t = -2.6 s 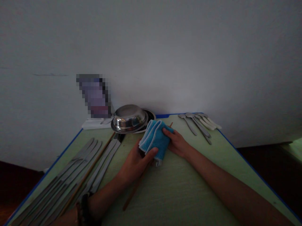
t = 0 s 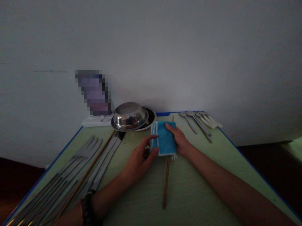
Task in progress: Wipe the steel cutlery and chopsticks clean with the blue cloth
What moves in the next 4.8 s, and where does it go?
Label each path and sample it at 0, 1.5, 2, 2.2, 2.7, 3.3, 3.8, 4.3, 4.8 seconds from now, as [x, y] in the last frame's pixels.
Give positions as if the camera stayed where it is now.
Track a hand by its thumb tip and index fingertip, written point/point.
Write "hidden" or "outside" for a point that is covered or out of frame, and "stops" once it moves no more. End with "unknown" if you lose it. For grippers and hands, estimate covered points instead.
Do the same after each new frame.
blue cloth with white trim: [164, 138] hidden [168, 129] [163, 134] [170, 127] [165, 130] [170, 127] [166, 132] [168, 129]
wooden chopstick: [168, 160] [164, 157] [164, 152] [163, 153] [166, 152] [161, 153] [169, 153] [169, 151] [170, 154]
left hand: [158, 149]/[157, 138] [163, 165]/[168, 165] [161, 167]/[167, 169] [161, 163]/[168, 163] [160, 171]/[166, 172] [162, 162]/[157, 157] [168, 184]/[171, 173] [169, 185]/[173, 171] [168, 187]/[169, 187]

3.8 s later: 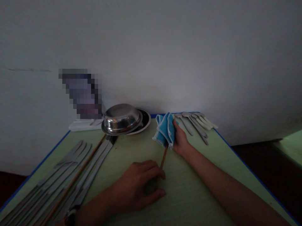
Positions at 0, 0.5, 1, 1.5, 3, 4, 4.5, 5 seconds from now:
blue cloth with white trim: [165, 129] [160, 135] [163, 132] [159, 137] [167, 129] [161, 131] [160, 132] [164, 129]
wooden chopstick: [164, 158] [164, 157] [165, 159] [161, 158] [157, 155] [159, 158] [159, 156] [156, 153]
left hand: [162, 193]/[165, 180] [163, 194]/[167, 178] [161, 197]/[163, 196] [161, 187]/[163, 185] [153, 161]/[152, 165] [155, 173]/[151, 180] [153, 174]/[157, 171] [149, 169]/[157, 166]
right hand: [173, 120]/[166, 122] [166, 122]/[162, 126] [171, 120]/[164, 123] [166, 123]/[161, 126] [174, 121]/[167, 121] [171, 122]/[165, 123] [171, 122]/[165, 123] [175, 120]/[168, 120]

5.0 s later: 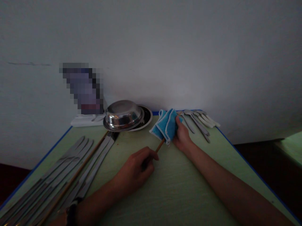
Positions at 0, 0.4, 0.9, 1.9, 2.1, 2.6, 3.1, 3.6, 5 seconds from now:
blue cloth with white trim: [166, 126] [165, 126] [167, 126] [162, 128] [161, 129] [174, 121] [163, 126] [161, 129] [171, 122]
wooden chopstick: [158, 149] [162, 152] [162, 156] [158, 155] [158, 156] [157, 159] [155, 153] [156, 154] [152, 150]
left hand: [151, 165]/[158, 163] [157, 165]/[164, 164] [151, 185]/[156, 191] [156, 167]/[162, 169] [156, 172]/[163, 174] [153, 174]/[159, 176] [153, 165]/[159, 166] [154, 169]/[162, 169] [151, 164]/[157, 166]
right hand: [176, 117]/[170, 117] [176, 117]/[170, 118] [177, 117]/[171, 118] [172, 118]/[166, 119] [172, 118]/[166, 120] [183, 117]/[179, 116] [176, 118]/[167, 118] [164, 126]/[161, 123] [181, 118]/[174, 115]

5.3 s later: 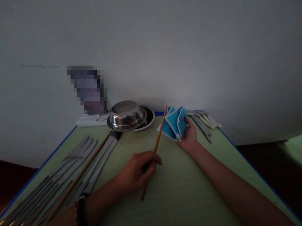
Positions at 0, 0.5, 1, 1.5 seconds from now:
blue cloth with white trim: [174, 122] [168, 125] [176, 123] [163, 130]
wooden chopstick: [155, 150] [159, 155] [166, 157] [162, 150]
left hand: [154, 163]/[160, 166] [157, 170]/[163, 173] [162, 193]/[169, 178] [164, 171]/[168, 164]
right hand: [183, 118]/[176, 116] [175, 120]/[169, 118] [177, 119]/[176, 119] [167, 123]/[165, 126]

